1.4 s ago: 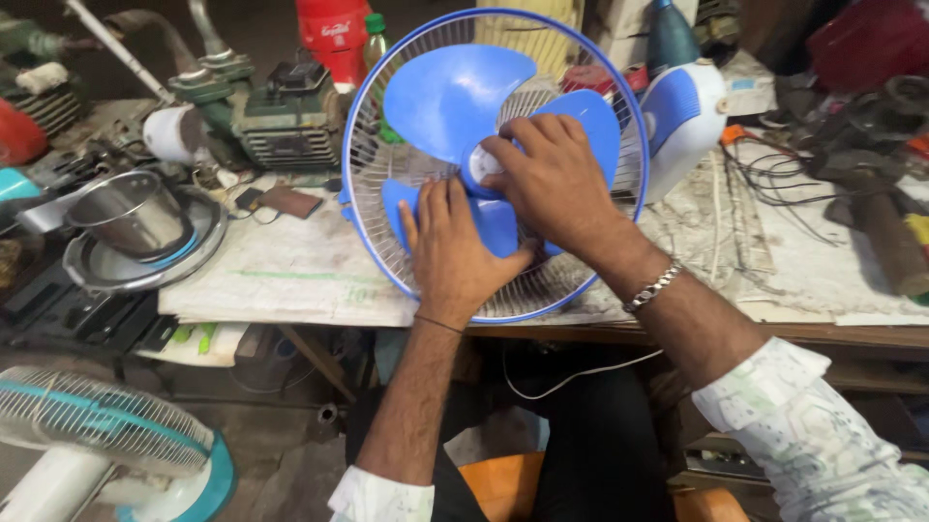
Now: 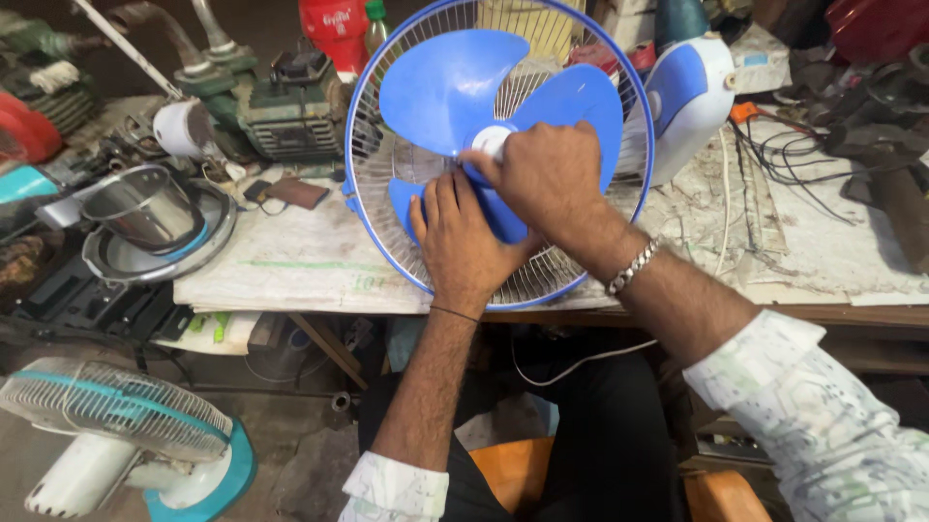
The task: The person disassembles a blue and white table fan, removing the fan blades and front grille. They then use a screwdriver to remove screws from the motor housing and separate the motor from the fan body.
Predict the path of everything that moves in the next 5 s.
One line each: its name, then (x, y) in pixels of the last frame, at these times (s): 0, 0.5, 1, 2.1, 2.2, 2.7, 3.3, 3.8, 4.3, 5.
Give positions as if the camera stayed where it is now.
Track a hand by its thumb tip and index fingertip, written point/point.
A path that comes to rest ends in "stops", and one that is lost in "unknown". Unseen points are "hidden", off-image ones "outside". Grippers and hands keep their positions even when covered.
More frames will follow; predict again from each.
white blade cap: (492, 144) (489, 149) (490, 145) (490, 146) (493, 147) (493, 145) (496, 145) (495, 146) (639, 129) hidden
left hand: (544, 228)/(461, 168) (548, 235)/(463, 175) (551, 231)/(459, 171) (546, 236)/(460, 174) (547, 231)/(456, 170) (545, 234)/(459, 173) (544, 234)/(459, 173) (546, 235)/(465, 175) (549, 227)/(467, 173) (531, 180)/(484, 148)
right hand: (473, 168)/(528, 179) (480, 162)/(510, 136) (476, 152)/(524, 163) (470, 162)/(513, 140) (473, 165)/(522, 153) (478, 153)/(521, 145) (473, 157)/(522, 150) (487, 165)/(511, 133) (614, 120)/(612, 122) (508, 151)/(528, 140)

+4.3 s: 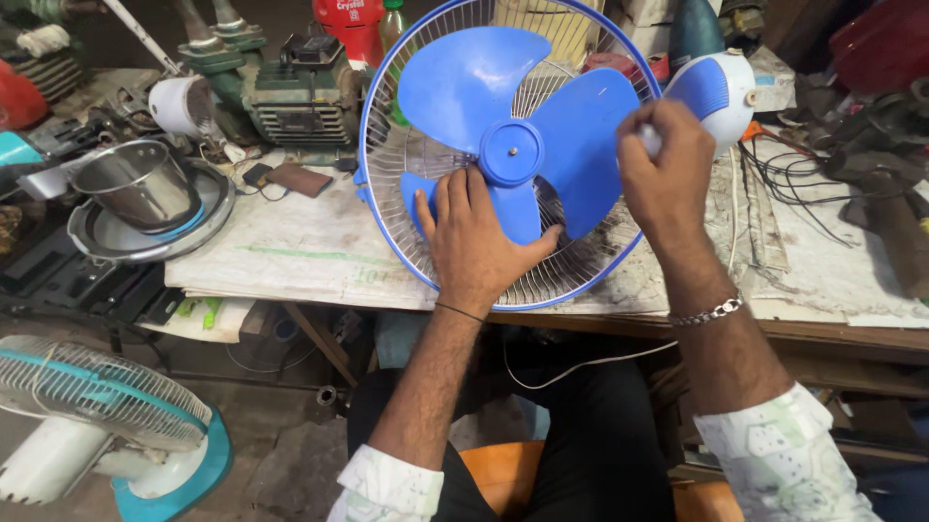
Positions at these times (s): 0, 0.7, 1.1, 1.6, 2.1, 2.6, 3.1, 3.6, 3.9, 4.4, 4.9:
blue three-blade fan propeller: (511, 152) (510, 149) (513, 139) (337, 81) (239, 157) (251, 158) (304, 193) (297, 208) (300, 209) (295, 210) (306, 217)
white blade cap: (649, 139) hidden hidden (606, 69) (585, 135) (622, 154) (490, 200) (298, 203) (290, 207) (301, 205) (301, 205)
left hand: (553, 231)/(475, 171) (538, 182)/(492, 147) (541, 171)/(496, 140) (387, 100)/(341, 106) (254, 142)/(243, 154) (282, 170)/(229, 176) (326, 199)/(292, 217) (309, 226)/(288, 229) (288, 240)/(286, 238) (281, 218)/(265, 219) (507, 189)/(496, 111)
right hand: (626, 129)/(623, 131) (515, 151)/(536, 143) (523, 111)/(555, 89) (609, 22)/(608, 30) (564, 160)/(591, 109) (590, 169)/(625, 124) (457, 222)/(463, 200) (284, 222)/(298, 184) (290, 216)/(289, 187) (303, 216)/(281, 168) (503, 194)/(523, 137)

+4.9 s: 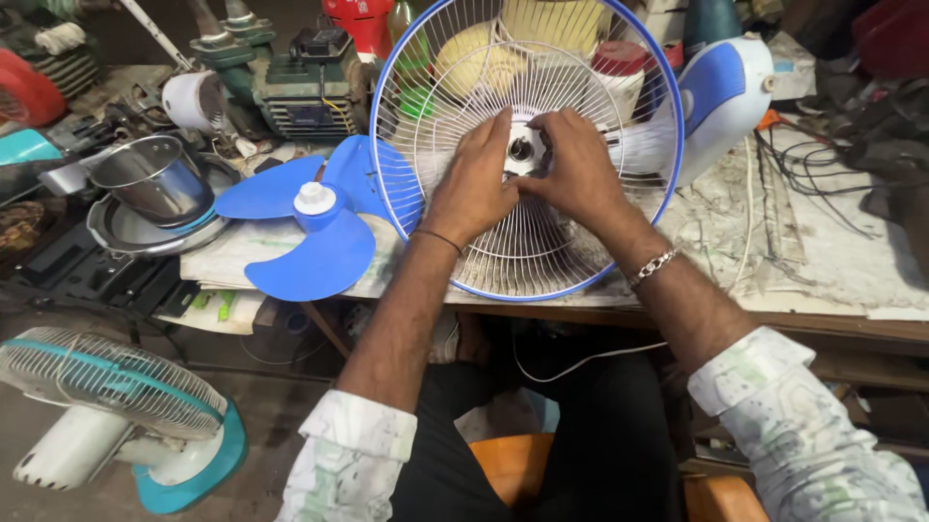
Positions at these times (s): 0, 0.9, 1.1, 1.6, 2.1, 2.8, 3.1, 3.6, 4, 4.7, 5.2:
blue-rimmed wire fan grille: (523, 151) (523, 151) (523, 151) (523, 151) (524, 147) (539, 160) (532, 158) (531, 156) (533, 157) (533, 159) hidden
white grille lock nut: (523, 149) (518, 155) (519, 155) (520, 154) (522, 138) (542, 154) (535, 153) (535, 150) (539, 150) (538, 153) (533, 156)
left hand: (517, 181)/(506, 102) (520, 202)/(524, 126) (523, 197)/(526, 122) (387, 158)/(365, 144) (418, 182)/(432, 164) unknown
right hand: (513, 187)/(533, 129) (514, 187)/(526, 137) (541, 187)/(535, 138) (530, 195)/(568, 145) (489, 149)/(535, 123) (511, 171)/(543, 135) (514, 184)/(523, 134) (523, 189)/(558, 142) (523, 188)/(539, 135) (528, 193)/(537, 125) (524, 191)/(536, 88)

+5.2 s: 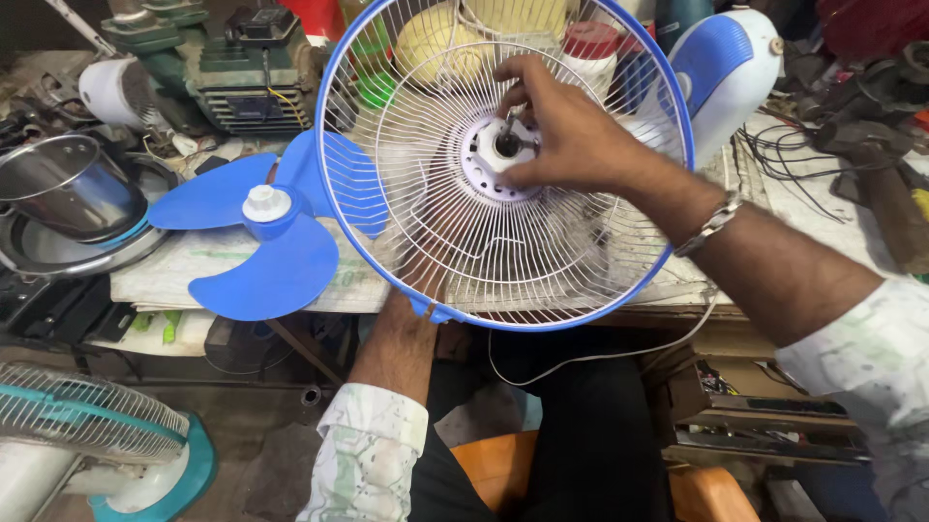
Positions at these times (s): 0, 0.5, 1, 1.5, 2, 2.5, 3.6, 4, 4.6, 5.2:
right hand: (497, 185)/(505, 74) (505, 197)/(489, 53) (496, 186)/(502, 68) (495, 197)/(501, 53) (499, 187)/(505, 70) (488, 195)/(493, 56) (492, 183)/(511, 55) (495, 182)/(514, 70) (476, 198)/(480, 42) (497, 188)/(520, 75)

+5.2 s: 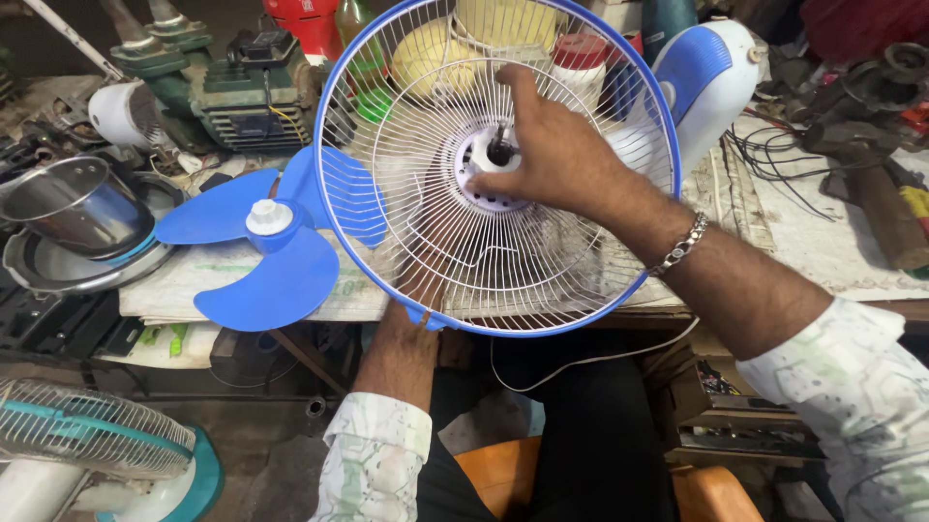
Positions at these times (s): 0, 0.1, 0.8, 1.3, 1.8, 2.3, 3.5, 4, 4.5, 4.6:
blue-rimmed wire fan grille: hidden hidden hidden hidden hidden hidden (503, 167) (524, 97) (368, 78) (347, 84)
white grille lock nut: (498, 154) (496, 155) (495, 153) (496, 152) (496, 154) (499, 152) (556, 305) (628, 281) (530, 189) (502, 195)
right hand: (493, 196)/(512, 87) (490, 198)/(480, 69) (486, 194)/(501, 80) (484, 196)/(511, 86) (479, 199)/(498, 65) (491, 194)/(509, 83) (565, 334)/(542, 312) (598, 298)/(597, 287) (530, 235)/(523, 222) (499, 234)/(483, 225)

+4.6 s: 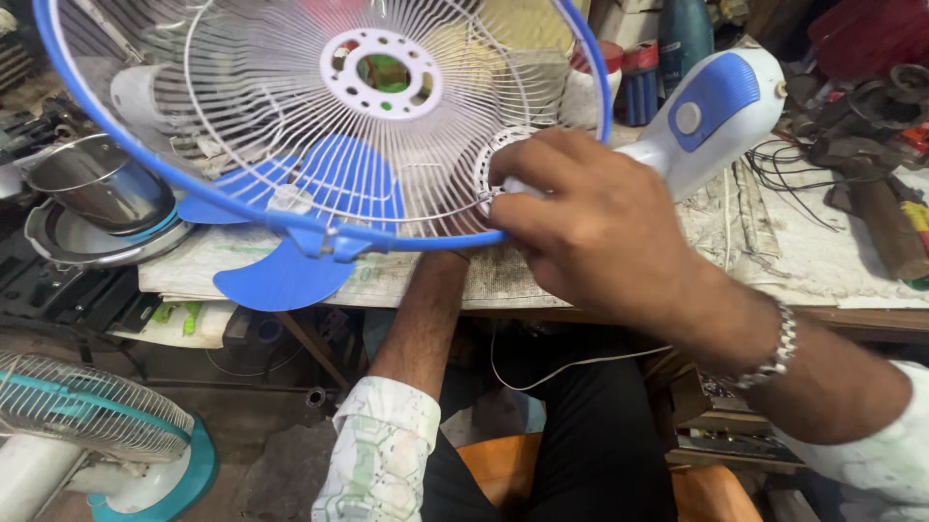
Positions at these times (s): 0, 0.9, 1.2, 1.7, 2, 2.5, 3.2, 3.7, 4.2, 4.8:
blue three-blade fan propeller: (293, 213) (293, 213) (294, 209) (298, 207) (280, 190) (199, 126) (312, 100) (304, 183) (307, 213) (309, 229)
white blade cap: (289, 200) (289, 200) (289, 200) (295, 195) (275, 177) (179, 103) (302, 75) (300, 167) (304, 200) (304, 214)
blue-rimmed wire fan grille: (380, 73) (374, 131) (395, 127) (465, 129) (481, 134) (531, 125) (359, 176) (327, 198) (321, 226) (316, 231)
white grille lock nut: (523, 188) (483, 217) (506, 196) (578, 186) (600, 180) (691, 159) (447, 209) (401, 237) (389, 271) (390, 258)
right hand: (517, 227)/(504, 216) (493, 246)/(481, 234) (513, 222)/(506, 215) (574, 212)/(575, 205) (593, 215)/(598, 204) (691, 214)/(684, 193) (466, 234)/(450, 227) (404, 280)/(394, 272) (390, 313)/(377, 300) (329, 238)/(337, 216)

